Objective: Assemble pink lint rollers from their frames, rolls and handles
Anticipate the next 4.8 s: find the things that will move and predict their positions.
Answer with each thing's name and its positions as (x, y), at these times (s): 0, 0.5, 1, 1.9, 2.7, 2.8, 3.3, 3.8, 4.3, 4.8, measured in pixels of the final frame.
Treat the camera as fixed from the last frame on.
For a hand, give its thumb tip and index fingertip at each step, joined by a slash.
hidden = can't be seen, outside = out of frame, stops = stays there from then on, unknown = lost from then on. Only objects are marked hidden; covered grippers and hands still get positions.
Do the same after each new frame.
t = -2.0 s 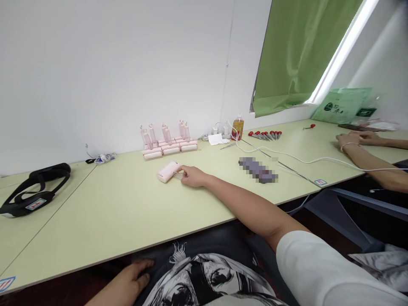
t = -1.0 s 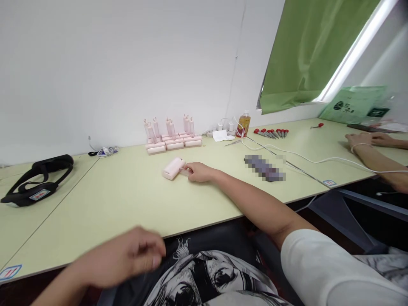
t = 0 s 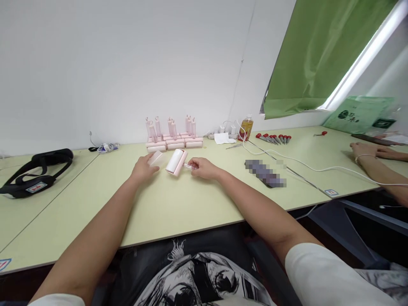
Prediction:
pink lint roller frame: (180, 163) (175, 163) (177, 174) (179, 178) (171, 170) (172, 172) (176, 174) (177, 180) stops
white adhesive roll: (174, 161) (172, 158) (178, 168) (180, 172) (178, 163) (179, 164) (181, 164) (176, 159) (177, 164) (177, 164)
translucent roller cover: (156, 159) (165, 161) (176, 163) (176, 163) hidden hidden hidden hidden hidden hidden
clear pink roller handle: (189, 167) (185, 171) (172, 191) (174, 191) (171, 186) (172, 187) (177, 190) (186, 191) stops
pink looped handle cap: hidden (198, 181) (170, 207) (172, 205) (169, 203) (170, 205) (176, 208) (194, 202) stops
left hand: (159, 168)/(154, 155) (171, 161)/(170, 155) (173, 163)/(170, 161) (177, 166)/(173, 167) (171, 158)/(162, 163) (172, 158)/(164, 164) (174, 159)/(167, 167) (171, 159)/(163, 158) (168, 155)/(163, 162) (168, 156)/(164, 161)
right hand: (193, 174)/(189, 169) (184, 172)/(184, 163) (183, 168)/(188, 167) (232, 146)/(231, 146) (186, 165)/(190, 160) (187, 165)/(192, 161) (188, 165)/(195, 162) (186, 167)/(187, 160) (188, 163)/(185, 159) (188, 166)/(183, 161)

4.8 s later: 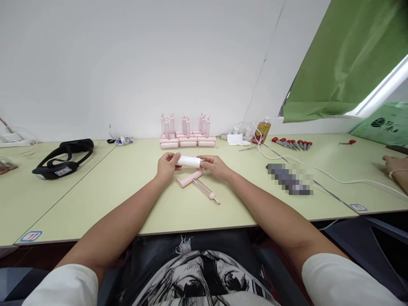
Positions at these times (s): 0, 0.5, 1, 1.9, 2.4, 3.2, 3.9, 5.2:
white adhesive roll: (189, 162) (189, 164) (191, 162) (192, 163) (195, 157) (197, 159) (195, 160) (208, 158)
pink round roll end cap: hidden hidden (204, 163) (207, 168) (208, 172) stops
left hand: (181, 152)/(177, 157) (183, 154)/(176, 160) (184, 155)/(179, 157) (187, 159)/(179, 158) (187, 162)/(185, 155) (188, 165)/(187, 158) (184, 167)/(186, 160) (185, 170)/(183, 169)
right hand: (200, 165)/(196, 159) (201, 165)/(196, 162) (205, 163)/(199, 158) (200, 170)/(196, 164) (203, 158)/(203, 154) (205, 157)/(204, 156) (202, 158)/(202, 158) (208, 156)/(207, 149)

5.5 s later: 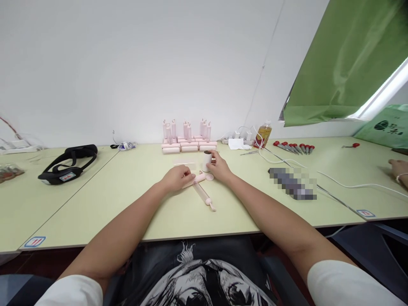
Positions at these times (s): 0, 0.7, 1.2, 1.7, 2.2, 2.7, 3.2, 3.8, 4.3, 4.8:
pink lint roller frame: (194, 179) (189, 171) (189, 171) (187, 174) (189, 173) (189, 172) (179, 163) (188, 170) stops
clear pink roller handle: (202, 193) (203, 178) (198, 174) (197, 176) (197, 175) (196, 174) (187, 180) (200, 175) (192, 186) (192, 178)
pink looped handle cap: (210, 204) (216, 185) hidden hidden hidden hidden hidden hidden hidden hidden
left hand: (194, 175)/(189, 180) (193, 172)/(184, 178) (190, 164)/(188, 168) (192, 172)/(193, 173) (192, 172)/(194, 171) (190, 171)/(193, 169) (179, 163)/(178, 165) (187, 171)/(186, 169) (189, 179)/(189, 165) (185, 165)/(189, 163)
right hand: (208, 165)/(206, 152) (207, 158)/(207, 151) (198, 180)/(195, 176) (196, 183)/(191, 179) (195, 182)/(191, 178) (197, 179)/(193, 175) (190, 186)/(188, 184) (204, 178)/(206, 179) (199, 191)/(199, 193) (196, 184)/(197, 184)

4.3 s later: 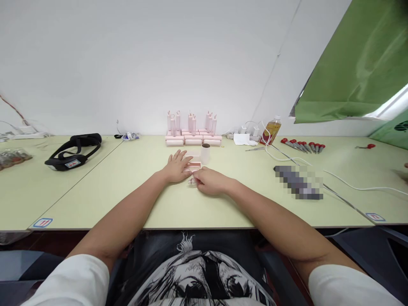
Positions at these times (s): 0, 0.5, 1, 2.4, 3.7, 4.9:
clear pink roller handle: (194, 179) (194, 172) (192, 162) (196, 165) (190, 159) (199, 158)
left hand: (191, 172)/(192, 158) (188, 158)/(192, 156) (186, 161)/(184, 161) (203, 169)/(194, 170) (185, 168)/(191, 160) (194, 157)/(192, 150)
right hand: (201, 184)/(200, 186) (198, 178)/(199, 178) (201, 166)/(208, 169) (201, 161)/(206, 169) (210, 165)/(212, 165) (203, 163)/(205, 164)

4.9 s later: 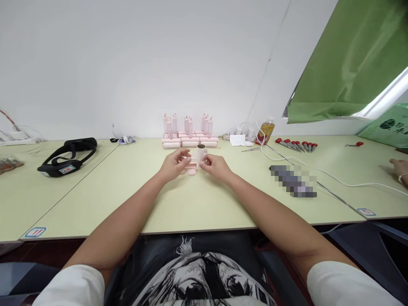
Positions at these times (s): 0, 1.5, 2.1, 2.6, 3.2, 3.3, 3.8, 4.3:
clear pink roller handle: (196, 160) (200, 159) (192, 158) (181, 158) stops
left hand: (191, 159)/(190, 153) (198, 173)/(194, 154) (191, 169)/(188, 154) (179, 168)/(178, 154) (179, 166)/(178, 154) (180, 165)/(178, 153) (184, 165)/(177, 163) (183, 164)/(176, 163)
right hand: (200, 165)/(202, 166) (197, 166)/(202, 162) (191, 164)/(193, 163) (179, 163)/(181, 162) (188, 165)/(188, 166) (191, 166)/(190, 165) (188, 162)/(190, 164) (196, 157)/(196, 152)

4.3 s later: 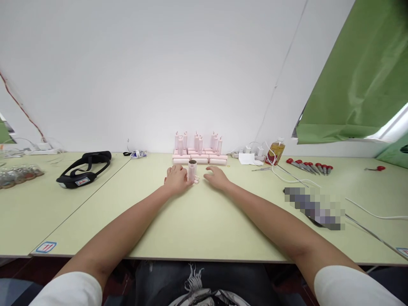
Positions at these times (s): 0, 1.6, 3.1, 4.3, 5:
pink roller frame with handle: (218, 157) (258, 161) (210, 199) (213, 199) (214, 202)
white adhesive roll: hidden (250, 161) (207, 191) (207, 183) (207, 183)
translucent roller cover: (218, 162) (228, 165) (221, 177) stops
left hand: (193, 181)/(186, 180) (226, 175)/(224, 163) (213, 194)/(211, 191) (211, 186)/(206, 183) (207, 186)/(197, 176)
right hand: (205, 175)/(205, 169) (259, 159)/(257, 156) (218, 190)/(216, 185) (216, 190)/(220, 186) (221, 185)/(216, 181)

